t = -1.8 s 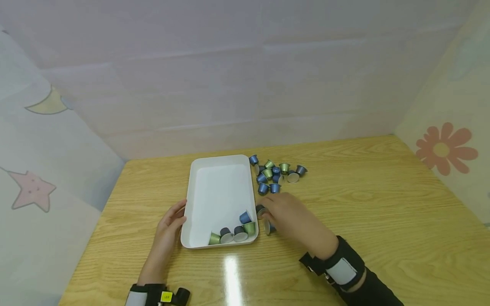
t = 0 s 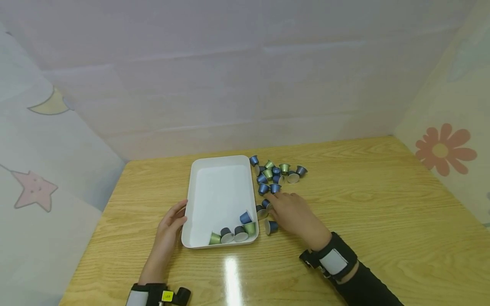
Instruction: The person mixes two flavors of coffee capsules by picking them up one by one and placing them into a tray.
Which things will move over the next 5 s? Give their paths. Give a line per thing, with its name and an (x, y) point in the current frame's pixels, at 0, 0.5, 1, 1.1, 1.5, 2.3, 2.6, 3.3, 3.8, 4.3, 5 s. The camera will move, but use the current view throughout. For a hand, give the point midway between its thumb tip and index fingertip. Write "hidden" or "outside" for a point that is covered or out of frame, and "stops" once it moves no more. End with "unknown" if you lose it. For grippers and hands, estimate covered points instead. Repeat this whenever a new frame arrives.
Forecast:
blue coffee capsule: (266, 204) (269, 205) (267, 206) (269, 207) (271, 206) (268, 206) (262, 210) (247, 226) (237, 233) (227, 235) (227, 235)
right hand: (273, 206) (274, 208) (272, 210) (273, 210) (275, 209) (273, 209) (268, 212) (248, 222) (242, 232) (243, 232) (257, 221)

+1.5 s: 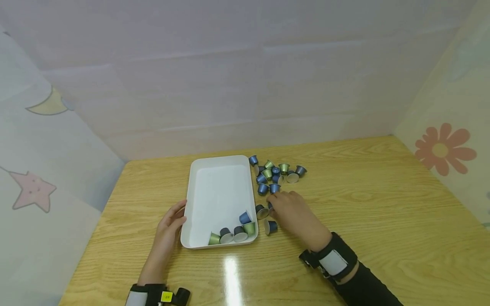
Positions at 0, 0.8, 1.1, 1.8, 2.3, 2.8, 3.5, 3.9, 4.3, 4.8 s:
blue coffee capsule: (270, 206) (267, 206) (261, 210) (247, 226) (237, 233) (227, 236) stops
right hand: (275, 209) (272, 209) (267, 212) (248, 222) (241, 232) (242, 233) (257, 221) (265, 215) (273, 215) (274, 223)

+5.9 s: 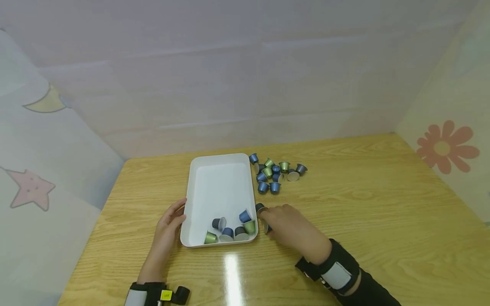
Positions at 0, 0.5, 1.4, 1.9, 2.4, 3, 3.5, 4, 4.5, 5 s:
blue coffee capsule: (268, 227) (270, 229) (268, 222) (252, 222) (239, 230) (242, 227) (242, 224) (242, 227) stops
right hand: (270, 231) (275, 226) (271, 224) (255, 226) (245, 233) (247, 230) (248, 226) (246, 226) (252, 218) (262, 211)

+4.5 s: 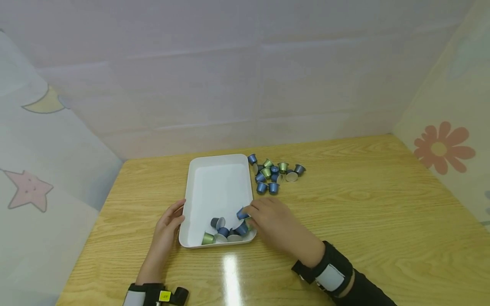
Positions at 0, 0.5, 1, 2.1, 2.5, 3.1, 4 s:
dark coffee capsule: (258, 208) (258, 208) (259, 210) (258, 213) (259, 214) (260, 207) (245, 222)
right hand: (251, 218) (260, 211) (264, 210) (263, 216) (263, 215) (263, 210) (248, 223)

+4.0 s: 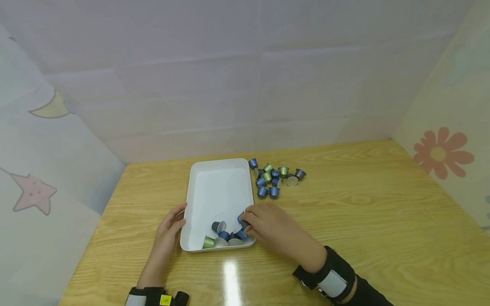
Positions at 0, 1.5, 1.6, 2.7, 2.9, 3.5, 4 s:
right hand: (249, 227) (252, 223) (256, 217) (301, 174) stops

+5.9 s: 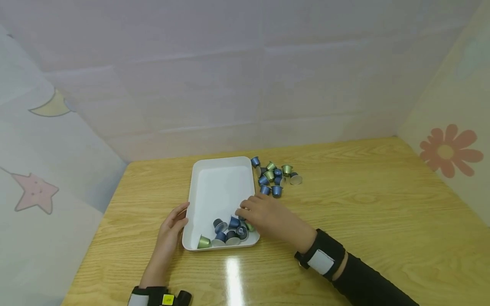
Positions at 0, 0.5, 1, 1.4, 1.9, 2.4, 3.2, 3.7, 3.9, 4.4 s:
blue coffee capsule: (276, 191) (276, 191) (276, 191) (276, 191) (276, 191) (277, 191) (277, 191) (269, 192) (266, 193) (257, 196)
right hand: (248, 216) (250, 217) (261, 203) (273, 196) (280, 192) (279, 192) (279, 192) (272, 193) (268, 194) (260, 196)

